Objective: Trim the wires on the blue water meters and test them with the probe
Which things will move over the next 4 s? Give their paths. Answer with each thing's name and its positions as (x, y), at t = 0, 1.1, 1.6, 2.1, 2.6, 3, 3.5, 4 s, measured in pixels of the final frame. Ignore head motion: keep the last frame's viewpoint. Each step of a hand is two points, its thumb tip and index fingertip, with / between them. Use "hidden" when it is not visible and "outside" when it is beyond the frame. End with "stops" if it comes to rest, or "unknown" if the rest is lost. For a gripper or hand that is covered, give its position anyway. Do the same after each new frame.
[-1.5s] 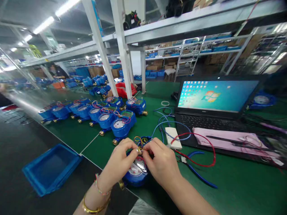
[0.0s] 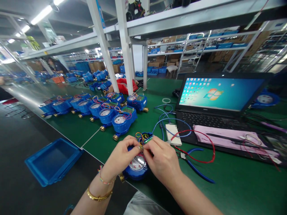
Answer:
blue water meter with open circuit board: (138, 161) (145, 156) (145, 155) (149, 155) stops
blue-handled wire cutters: (192, 159) (192, 159) (192, 160) (198, 166) (208, 167) (206, 167) hidden hidden
left hand: (141, 148)/(139, 153) (139, 140)/(140, 146) (132, 141)/(135, 140) (138, 142)/(136, 145) (144, 149)/(132, 143) (137, 143)/(138, 144) (134, 142)/(135, 143) (133, 145)/(136, 145)
right hand: (147, 145)/(146, 154) (172, 150)/(167, 148) (197, 173)/(197, 168) (203, 183)/(202, 185) (208, 193)/(212, 172) (215, 188)/(209, 174) unknown

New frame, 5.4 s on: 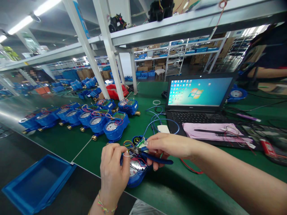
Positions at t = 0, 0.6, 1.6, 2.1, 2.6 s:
blue water meter with open circuit board: (137, 162) (137, 160) (147, 160) (168, 163) (192, 175)
blue-handled wire cutters: (150, 156) (180, 150) (264, 181) stops
red probe cable with grey tip: (191, 168) (191, 168) (183, 147) (190, 153) (216, 145)
left hand: (125, 152)/(127, 152) (120, 151)/(121, 149) (142, 168)/(144, 145) (164, 178)/(167, 144) (189, 154)/(188, 168)
right hand: (147, 149)/(149, 157) (184, 150)/(184, 165) (188, 158)/(182, 154) (192, 142)/(190, 143) (217, 156)/(224, 157)

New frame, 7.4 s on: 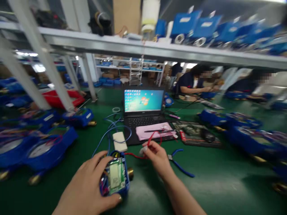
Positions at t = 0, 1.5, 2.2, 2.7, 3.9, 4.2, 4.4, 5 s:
blue water meter with open circuit board: (114, 177) (114, 184) (114, 183) (114, 180) stops
red probe cable with grey tip: (149, 146) (134, 166) (133, 166) (135, 177) (135, 175) stops
left hand: (110, 200)/(110, 163) (124, 212)/(115, 169) (124, 211)/(115, 169) (123, 204)/(114, 169) (119, 203)/(114, 168) stops
right hand: (143, 149)/(142, 148) (116, 190)/(115, 193) (116, 186)/(113, 191) (117, 190)/(111, 194) (116, 186)/(111, 191) stops

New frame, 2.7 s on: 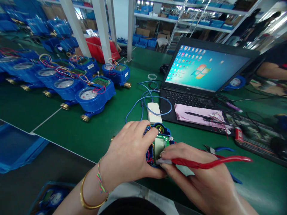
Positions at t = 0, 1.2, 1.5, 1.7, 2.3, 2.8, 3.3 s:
red probe cable with grey tip: (204, 164) (199, 159) stops
left hand: (164, 171)/(157, 136) (157, 166)/(157, 136) (159, 167)/(157, 137) (160, 168)/(156, 137) (160, 167)/(156, 137) stops

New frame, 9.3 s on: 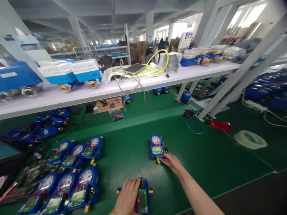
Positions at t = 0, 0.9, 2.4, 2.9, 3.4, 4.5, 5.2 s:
blue water meter with open circuit board: (138, 196) hidden hidden hidden (134, 115) stops
blue water meter with open circuit board: (157, 147) (159, 142) (144, 110) (144, 110) (145, 113) stops
blue water meter with open circuit board: (93, 148) (93, 148) hidden hidden hidden hidden (115, 124)
right hand: (163, 151)/(162, 152) (166, 145)/(164, 144) (149, 111)/(149, 112) (149, 112)/(149, 113) (157, 142)/(159, 137) (159, 155)/(160, 147) (159, 154)/(160, 147)

